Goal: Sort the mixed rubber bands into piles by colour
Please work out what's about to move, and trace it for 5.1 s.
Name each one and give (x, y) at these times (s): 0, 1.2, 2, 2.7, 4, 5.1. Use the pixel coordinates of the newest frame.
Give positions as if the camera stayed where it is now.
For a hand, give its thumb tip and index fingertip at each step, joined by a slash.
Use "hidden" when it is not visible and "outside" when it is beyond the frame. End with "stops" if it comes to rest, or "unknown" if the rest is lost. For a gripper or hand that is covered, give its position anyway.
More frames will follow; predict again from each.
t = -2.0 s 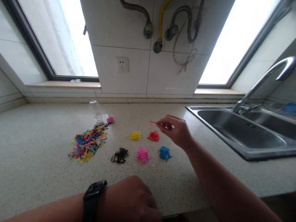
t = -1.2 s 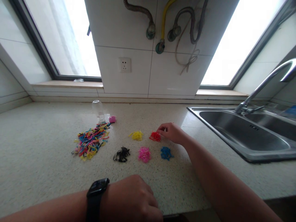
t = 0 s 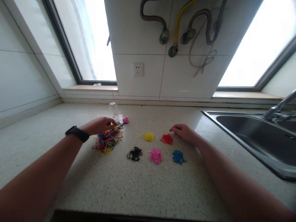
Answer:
black rubber band: hidden (113, 126) (132, 123) (135, 131) (140, 132) (137, 150)
left hand: (117, 126)/(116, 127) (113, 128)/(112, 128) (129, 120)/(127, 122) (133, 126)/(131, 129) (137, 128)/(134, 133) (138, 148)/(137, 147)

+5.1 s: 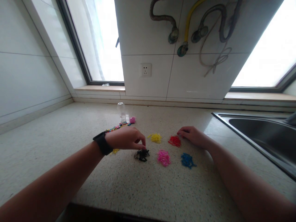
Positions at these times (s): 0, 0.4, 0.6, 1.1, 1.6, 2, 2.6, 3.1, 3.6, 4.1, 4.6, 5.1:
yellow rubber band: hidden hidden hidden hidden hidden hidden (135, 130) (172, 124) (174, 123) (173, 124) (172, 125) (171, 128)
left hand: (146, 149)/(144, 148) (168, 180)/(165, 177) outside/(181, 219) outside outside outside outside outside outside outside outside outside
right hand: (178, 133)/(178, 136) (178, 132)/(178, 136) (178, 132)/(178, 136) (178, 132)/(178, 135) (158, 127)/(158, 129) (134, 131)/(133, 131) (137, 131)/(137, 131) (173, 126)/(173, 128) (177, 124)/(175, 128) (177, 124)/(175, 129) (177, 126)/(175, 129) (174, 129)/(175, 129)

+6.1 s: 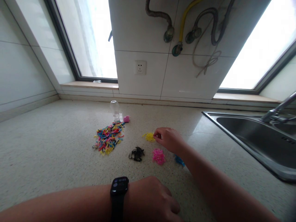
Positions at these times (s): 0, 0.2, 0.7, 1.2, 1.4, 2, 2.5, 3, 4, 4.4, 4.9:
left hand: outside outside outside outside outside outside outside outside (119, 120)/(117, 119) (117, 123)/(116, 120) (117, 124)/(116, 121)
right hand: (156, 137)/(156, 138) (155, 135)/(155, 136) (152, 135)/(153, 136) (156, 132)/(157, 132) (158, 132)/(158, 133) (157, 134)/(157, 134) (159, 130)/(159, 134) (178, 122)/(175, 125) (174, 125)/(172, 128) stops

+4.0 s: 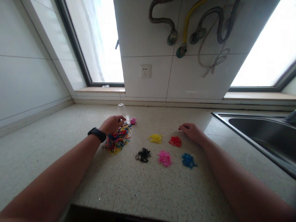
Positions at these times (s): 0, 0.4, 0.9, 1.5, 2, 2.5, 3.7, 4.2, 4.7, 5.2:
blue rubber band: hidden hidden hidden hidden hidden hidden (132, 122) (160, 136) (174, 148) (188, 145)
left hand: (126, 122)/(125, 121) (124, 125)/(123, 122) (125, 126)/(123, 123) (129, 124)/(126, 124) (127, 126)/(124, 126) (127, 126)/(123, 128) (134, 124)/(133, 123) (161, 136)/(161, 136) (174, 147)/(174, 145) (184, 147)/(182, 152)

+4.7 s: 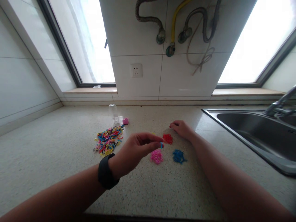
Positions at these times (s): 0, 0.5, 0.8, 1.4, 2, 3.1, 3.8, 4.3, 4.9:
blue rubber band: (162, 145) (174, 142) (175, 144) (183, 153) hidden hidden hidden hidden hidden
red rubber band: hidden hidden hidden hidden hidden hidden hidden (122, 136) (132, 137)
left hand: (161, 144)/(163, 142) (170, 143)/(169, 149) (172, 142)/(171, 154) (185, 155)/(180, 154) (186, 166)/(187, 162) outside outside unknown
right hand: (171, 125)/(170, 128) (171, 125)/(170, 128) (171, 126)/(169, 128) (171, 126)/(170, 129) (171, 126)/(169, 128) (171, 127)/(170, 129) (134, 132)/(132, 130) (123, 137)/(123, 137) (136, 136)/(135, 137)

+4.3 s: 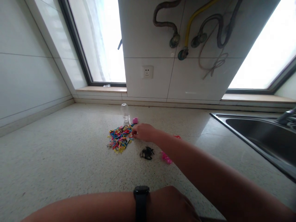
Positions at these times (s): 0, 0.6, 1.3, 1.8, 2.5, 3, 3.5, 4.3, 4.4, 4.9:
red rubber band: (133, 135) (144, 136) (175, 131) (177, 132) (181, 126) (178, 138) (178, 139) hidden hidden hidden
right hand: (134, 136)/(134, 136) (147, 136)/(146, 136) (177, 132)/(177, 133) (180, 132)/(181, 132) (182, 130)/(182, 131) (180, 138)/(180, 139) (180, 142)/(180, 143) (182, 139)/(183, 141) (182, 140)/(183, 141) (182, 130)/(183, 136)

